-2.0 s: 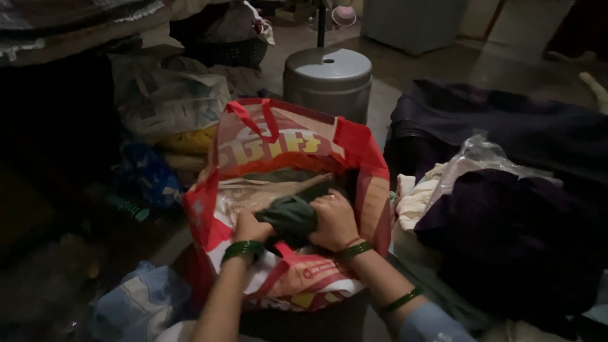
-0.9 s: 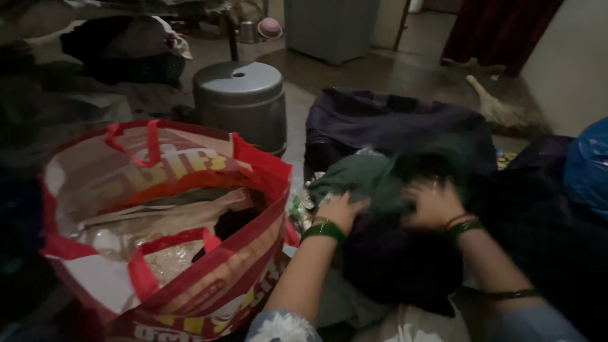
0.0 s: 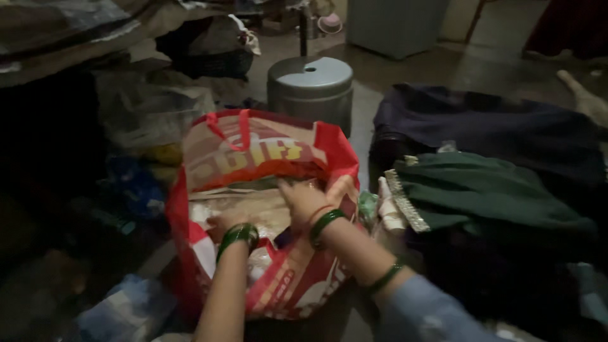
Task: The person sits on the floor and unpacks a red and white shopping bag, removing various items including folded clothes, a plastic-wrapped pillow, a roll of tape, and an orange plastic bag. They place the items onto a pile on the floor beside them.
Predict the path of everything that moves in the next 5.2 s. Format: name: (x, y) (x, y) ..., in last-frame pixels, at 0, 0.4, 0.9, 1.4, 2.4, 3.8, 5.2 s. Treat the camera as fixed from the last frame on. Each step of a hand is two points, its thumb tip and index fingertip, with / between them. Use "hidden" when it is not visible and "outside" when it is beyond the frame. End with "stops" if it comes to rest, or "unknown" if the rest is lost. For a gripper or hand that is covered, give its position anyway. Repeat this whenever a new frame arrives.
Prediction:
red and white shopping bag: (266, 214) (266, 214) (266, 214) (266, 214) (266, 214) (266, 214) (275, 238)
plastic-wrapped cream pillow: (258, 217) (258, 217) (257, 224) (259, 220) (309, 45) (483, 202) (471, 189)
left hand: (255, 230)/(239, 230) (227, 241)/(192, 242) (227, 238)/(192, 241) (223, 229)/(202, 223) outside (434, 230)/(433, 199) (284, 267)/(243, 240)
right hand: (294, 222)/(284, 192) (319, 267)/(316, 231) (350, 210)/(351, 200) (317, 230)/(327, 228) (361, 140)/(360, 131) (434, 219)/(446, 192) (356, 236)/(357, 235)

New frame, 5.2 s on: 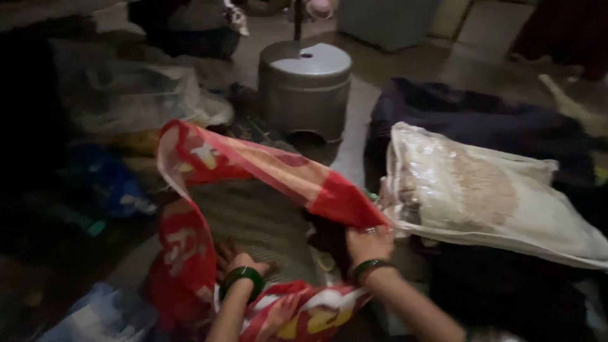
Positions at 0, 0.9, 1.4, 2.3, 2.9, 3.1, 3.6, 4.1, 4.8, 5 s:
red and white shopping bag: (266, 237) (271, 230) (271, 230) (271, 230) (271, 230) (271, 230) (271, 230) (276, 244) (276, 261) (276, 261)
green striped cloth with gold border: (261, 228) (261, 213) (265, 227) (248, 148) (404, 119) (513, 95) (461, 195) (492, 199) stops
left hand: (273, 269)/(228, 238) (271, 253)/(274, 241) (245, 257)/(238, 251) outside outside (456, 58)/(387, 36) (461, 178)/(440, 146) (266, 212)/(261, 211) (245, 241)/(237, 242) (232, 269)/(218, 266)
right hand: (353, 236)/(353, 235) (284, 236)/(297, 194) (289, 249)/(302, 208) (327, 146)/(300, 160) (539, 31)/(519, 35) outside (537, 203)/(537, 189) (363, 195)/(354, 180) (313, 259)/(304, 234) (323, 299)/(301, 277)

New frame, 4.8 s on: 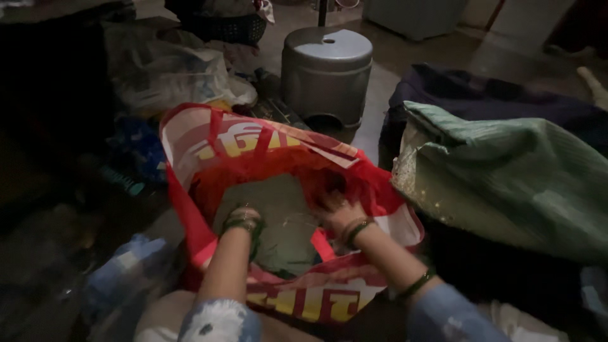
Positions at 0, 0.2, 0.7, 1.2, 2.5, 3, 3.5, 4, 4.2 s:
red and white shopping bag: (287, 214) (287, 214) (287, 214) (287, 214) (320, 207) (294, 224) (298, 215) stops
folded mint green cloth: (275, 223) (275, 223) (273, 226) (293, 158) (514, 160) (505, 164) stops
teal cloth: hidden hidden hidden hidden hidden (302, 241) (302, 241) (294, 198) (296, 179)
crumpled sage green cloth: hidden hidden hidden hidden hidden (281, 234) (281, 234) (294, 233) (309, 206)
left hand: (261, 211)/(253, 212) (248, 236)/(236, 234) (246, 238)/(222, 230) (295, 140)/(296, 112) (353, 127)/(340, 135) (279, 246)/(277, 247) (277, 237)/(276, 238) (270, 177)/(272, 175) (270, 144)/(272, 139)
right hand: (324, 228)/(316, 206) (330, 266)/(311, 246) (328, 271)/(313, 230) (326, 190)/(331, 186) (523, 135)/(522, 115) (363, 199)/(368, 186) (318, 309)/(301, 304) (327, 221)/(341, 192) (309, 216)/(328, 164)

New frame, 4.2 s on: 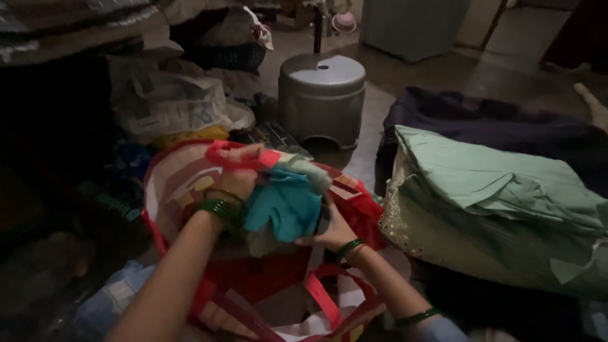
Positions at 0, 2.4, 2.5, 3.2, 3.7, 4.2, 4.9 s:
red and white shopping bag: (275, 252) (275, 252) (275, 252) (275, 252) (260, 249) (269, 239) (269, 239)
teal cloth: (283, 204) outside stops
crumpled sage green cloth: (271, 237) (433, 190) (517, 193) (516, 170) stops
long white box: (320, 253) (320, 253) (320, 253) (320, 253) (288, 245) (266, 224) (262, 214)
small dark purple cloth: (324, 221) (324, 221) (324, 221) (324, 221) (324, 221) (333, 235) (312, 268)
left hand: (261, 169)/(264, 165) (462, 101)/(466, 105) (537, 48)/(542, 51) (315, 237)/(310, 241) (266, 251)/(264, 253) (273, 244)/(268, 244) (282, 232)/(276, 231)
right hand: (301, 240)/(320, 187) (502, 161)/(511, 107) (535, 121)/(559, 87) (400, 192)/(400, 170) (340, 237)/(340, 219) (338, 235)/(337, 228) (309, 258)/(302, 246)

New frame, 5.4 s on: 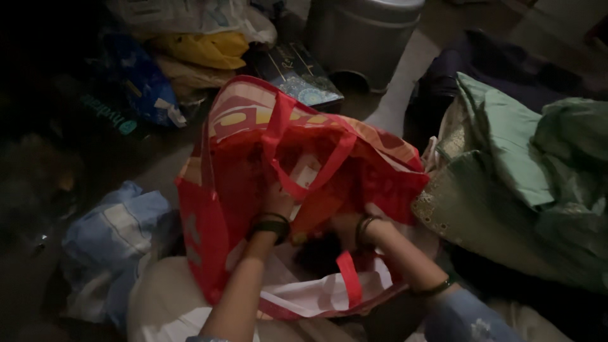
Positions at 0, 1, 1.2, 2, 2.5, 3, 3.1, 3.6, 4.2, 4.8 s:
long white box: (300, 182) (290, 176) (298, 178) (331, 212) outside (597, 145) (603, 148) (603, 152) hidden hidden
roll of tape: hidden (315, 215) (321, 211) (420, 202) outside (579, 183) (581, 183) outside outside outside
small dark purple cloth: (320, 253) (341, 227) (345, 211) (453, 195) outside (570, 242) (567, 246) outside stops
left hand: (294, 191)/(292, 185) (293, 189)/(285, 183) (298, 196)/(287, 183) (311, 237)/(305, 220) outside/(585, 122) (583, 171)/(578, 134) (595, 170)/(582, 138) (586, 136)/(537, 145) (566, 172)/(538, 143) outside
right hand: (342, 246)/(324, 231) (325, 210)/(337, 198) (331, 208)/(339, 198) (438, 198)/(442, 187) outside (605, 175)/outside outside outside (597, 184)/outside outside

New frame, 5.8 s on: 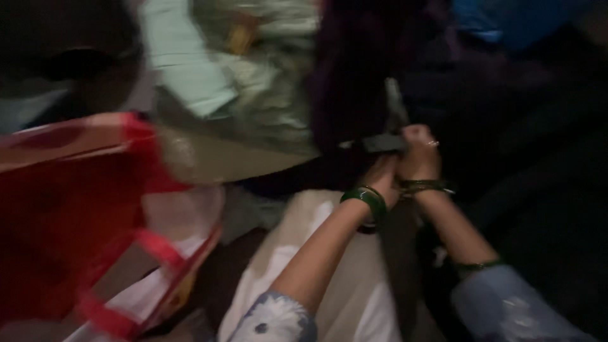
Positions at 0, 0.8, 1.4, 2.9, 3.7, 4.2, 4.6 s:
red and white shopping bag: (100, 228) (100, 228) (100, 228) (100, 228) (65, 224) (139, 241) (189, 245)
roll of tape: (395, 105) (349, 191) (349, 191) hidden hidden hidden hidden
orange plastic bag: (67, 228) (67, 228) (60, 200) outside outside stops
left hand: (390, 188)/(395, 156) (87, 236)/(64, 220) (98, 230)/(91, 227) unknown
right hand: (396, 148)/(404, 133) (109, 235)/(69, 187) (140, 198)/(106, 155) outside (172, 36)/outside (30, 150)/(34, 103) (123, 211)/(139, 195)

